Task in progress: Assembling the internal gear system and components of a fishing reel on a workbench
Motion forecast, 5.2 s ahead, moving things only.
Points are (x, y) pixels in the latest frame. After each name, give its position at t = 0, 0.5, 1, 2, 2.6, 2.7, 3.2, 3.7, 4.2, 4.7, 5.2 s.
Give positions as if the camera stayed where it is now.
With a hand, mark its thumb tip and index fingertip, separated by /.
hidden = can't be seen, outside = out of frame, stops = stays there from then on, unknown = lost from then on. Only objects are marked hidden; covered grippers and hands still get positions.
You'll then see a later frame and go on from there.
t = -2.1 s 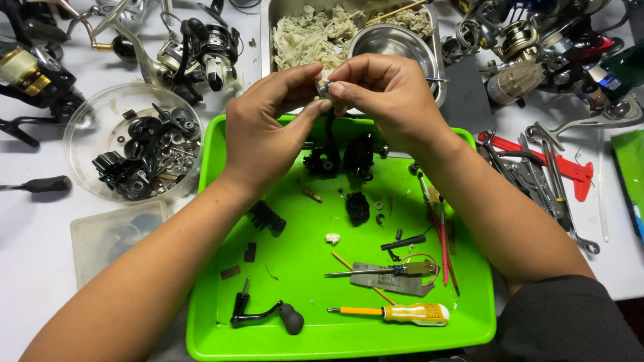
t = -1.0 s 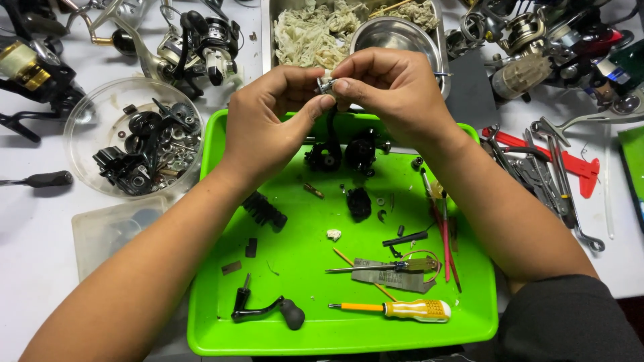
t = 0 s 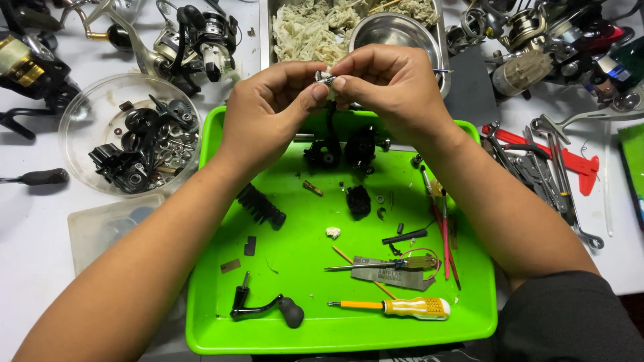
small silver gear with shaft: (324, 79) (324, 83) (325, 81) (327, 84) (320, 72) (316, 69) (309, 65) (304, 64) (312, 72) (318, 82) (324, 84)
crumpled white tissue: (326, 74) (331, 84) (331, 82) (332, 90) (327, 81) (326, 77) (330, 81) (310, 24) (285, 37) stops
left hand: (325, 92)/(326, 70) (329, 99)/(322, 69) (327, 97)/(326, 68) (330, 99)/(328, 71) (320, 92)/(316, 54) (316, 88)/(311, 52) (312, 84)/(303, 51) (308, 81)/(300, 49) (317, 91)/(309, 59) (321, 98)/(317, 69) (325, 101)/(322, 71)
right hand: (333, 84)/(334, 75) (335, 86)/(335, 77) (335, 84)/(334, 77) (336, 89)/(335, 79) (340, 77)/(332, 61) (342, 74)/(334, 58) (337, 61)/(336, 65) (327, 6)/(319, 0) (325, 72)/(325, 54) (329, 82)/(330, 79) (336, 72)/(334, 76)

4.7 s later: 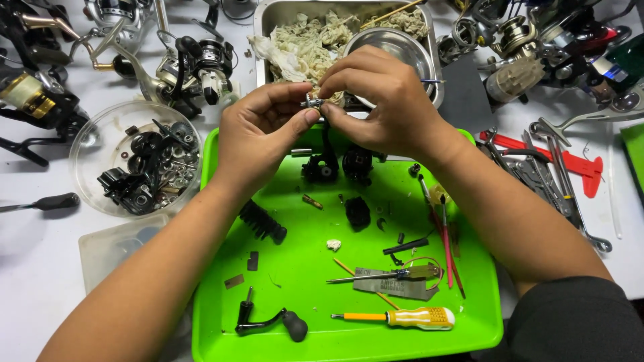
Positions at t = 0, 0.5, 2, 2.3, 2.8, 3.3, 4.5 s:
small silver gear with shaft: (312, 103) (318, 104) (334, 127) (333, 128) (333, 128) (350, 147) (324, 120)
small metal bearing ring: (379, 210) (379, 210) (379, 210) (377, 212) (384, 190) hidden hidden
left hand: (316, 117)/(311, 89) (319, 119)/(315, 92) (334, 141)/(332, 116) (333, 141)/(331, 119) (333, 143)/(335, 114) (348, 162)/(351, 128) (326, 133)/(324, 95)
right hand: (322, 102)/(323, 99) (328, 92)/(327, 96) (387, 209)/(386, 197) (383, 209)/(385, 205) (389, 190)/(387, 186) (380, 147)/(374, 144) (334, 220)/(336, 213)

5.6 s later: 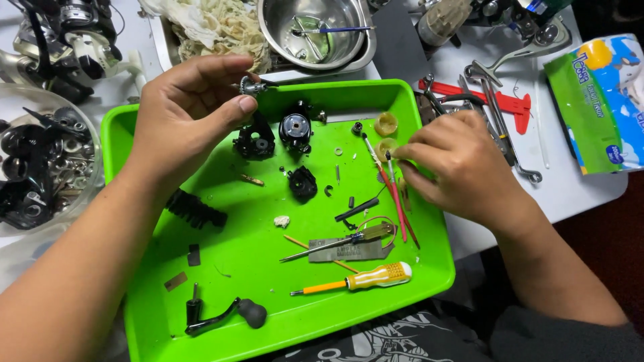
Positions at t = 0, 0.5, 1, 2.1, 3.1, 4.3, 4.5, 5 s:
small silver gear with shaft: (251, 87) (266, 103) (267, 103) (279, 116) (284, 124) (276, 114) (275, 115) (279, 119)
pink-handled brush: (396, 198) (398, 201) (453, 160) (470, 132) (376, 112) (350, 149) (349, 152) (336, 161)
left hand: (255, 107)/(250, 66) (266, 122)/(265, 84) (266, 120)/(264, 84) (281, 136)/(273, 100) (287, 140)/(279, 112) (278, 122)/(270, 113) (277, 121)/(268, 113) (274, 118)/(269, 116)
right hand: (399, 165)/(398, 155) (402, 188)/(396, 188) (425, 158)/(426, 152) (429, 131)/(433, 127) (334, 116)/(336, 113) (315, 135)/(313, 137) (316, 134)/(313, 136) (309, 140)/(306, 144)

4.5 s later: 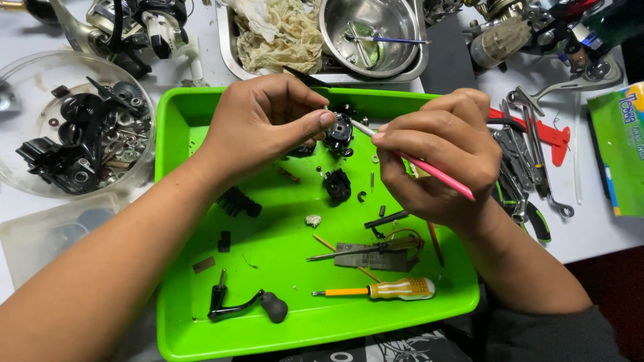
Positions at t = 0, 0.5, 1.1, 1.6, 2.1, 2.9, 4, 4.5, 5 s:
small silver gear with shaft: (330, 114) (333, 118) (318, 97) (330, 105) (331, 107) (332, 106) (314, 80) stops
pink-handled brush: (413, 160) (397, 167) (400, 154) (390, 160) (393, 158) (399, 156) (474, 209) (440, 214) (429, 227)
left hand: (332, 120)/(323, 111) (329, 116)/(323, 114) (311, 90)/(311, 95) (321, 106)/(316, 102) (331, 126)/(321, 100) (334, 125)/(325, 92) (316, 88)/(304, 66) (313, 88)/(301, 66) (315, 95)/(304, 69)
right hand: (377, 137)/(375, 140) (369, 143)/(365, 146) (371, 132)/(369, 134) (366, 136)/(359, 134) (366, 135)/(363, 134) (376, 132)/(372, 134) (453, 198)/(454, 191) (430, 203)/(428, 200) (395, 168)/(397, 159)

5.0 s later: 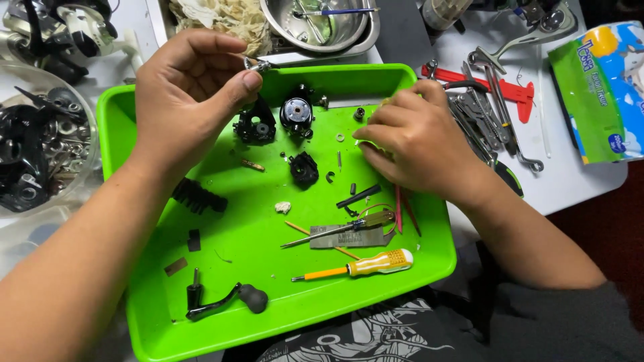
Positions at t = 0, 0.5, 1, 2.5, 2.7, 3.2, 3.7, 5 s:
small silver gear with shaft: (256, 66) (263, 76) (267, 76) (278, 79) (278, 83) stops
small metal bearing ring: (340, 137) (322, 97) (295, 38) hidden hidden hidden hidden hidden
left hand: (258, 79)/(242, 53) (267, 89)/(253, 58) (273, 97)/(256, 64) (273, 98)/(265, 66) (274, 99)/(265, 66) (274, 100)/(267, 67) (276, 99)/(268, 64) (276, 101)/(270, 63)
right hand: (359, 145)/(359, 137) (344, 134)/(351, 133) (298, 51)/(303, 41) (288, 90)/(285, 63) (286, 91)/(283, 67) (287, 88)/(283, 72) (282, 88)/(278, 71) (284, 86)/(284, 76)

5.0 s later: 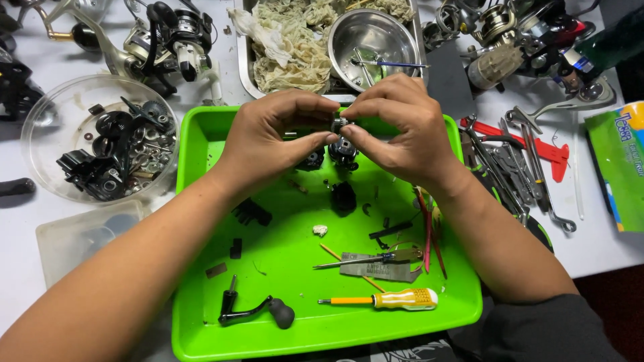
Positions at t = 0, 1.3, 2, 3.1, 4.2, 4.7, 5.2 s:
left hand: (334, 136)/(335, 104) (333, 141)/(334, 114) (330, 147)/(342, 123) (335, 146)/(332, 122) stops
right hand: (344, 124)/(346, 117) (341, 127)/(347, 121) (340, 139)/(348, 127) (339, 133)/(347, 125) stops

